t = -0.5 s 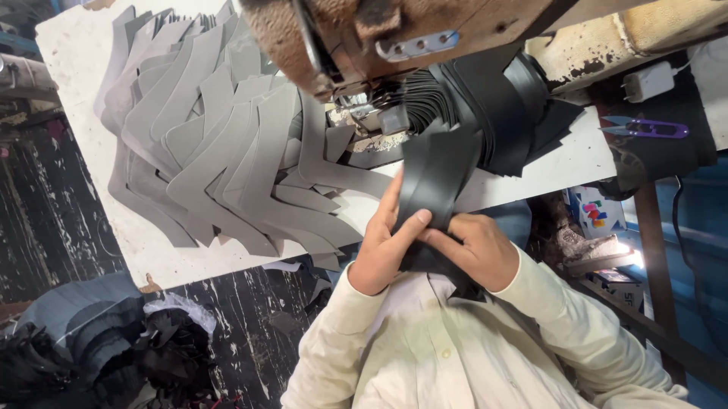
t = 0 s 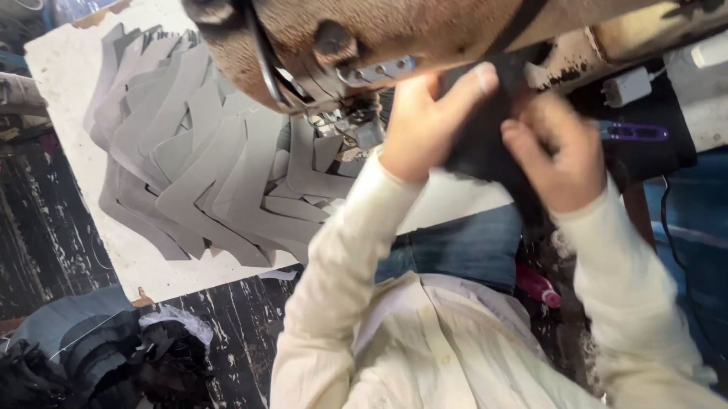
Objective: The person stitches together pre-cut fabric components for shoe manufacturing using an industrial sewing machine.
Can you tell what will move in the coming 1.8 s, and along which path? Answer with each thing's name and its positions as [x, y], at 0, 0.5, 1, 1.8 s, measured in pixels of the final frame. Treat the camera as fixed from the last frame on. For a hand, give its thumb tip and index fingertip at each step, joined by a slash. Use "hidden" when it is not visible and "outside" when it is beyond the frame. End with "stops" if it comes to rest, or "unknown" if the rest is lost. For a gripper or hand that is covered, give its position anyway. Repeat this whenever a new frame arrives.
left hand: [479, 91]/[482, 64] [431, 151]/[396, 135] [442, 144]/[411, 142] [514, 219]/[529, 234]
right hand: [502, 131]/[507, 115] [445, 129]/[485, 54] [447, 123]/[495, 37] [434, 148]/[450, 92]

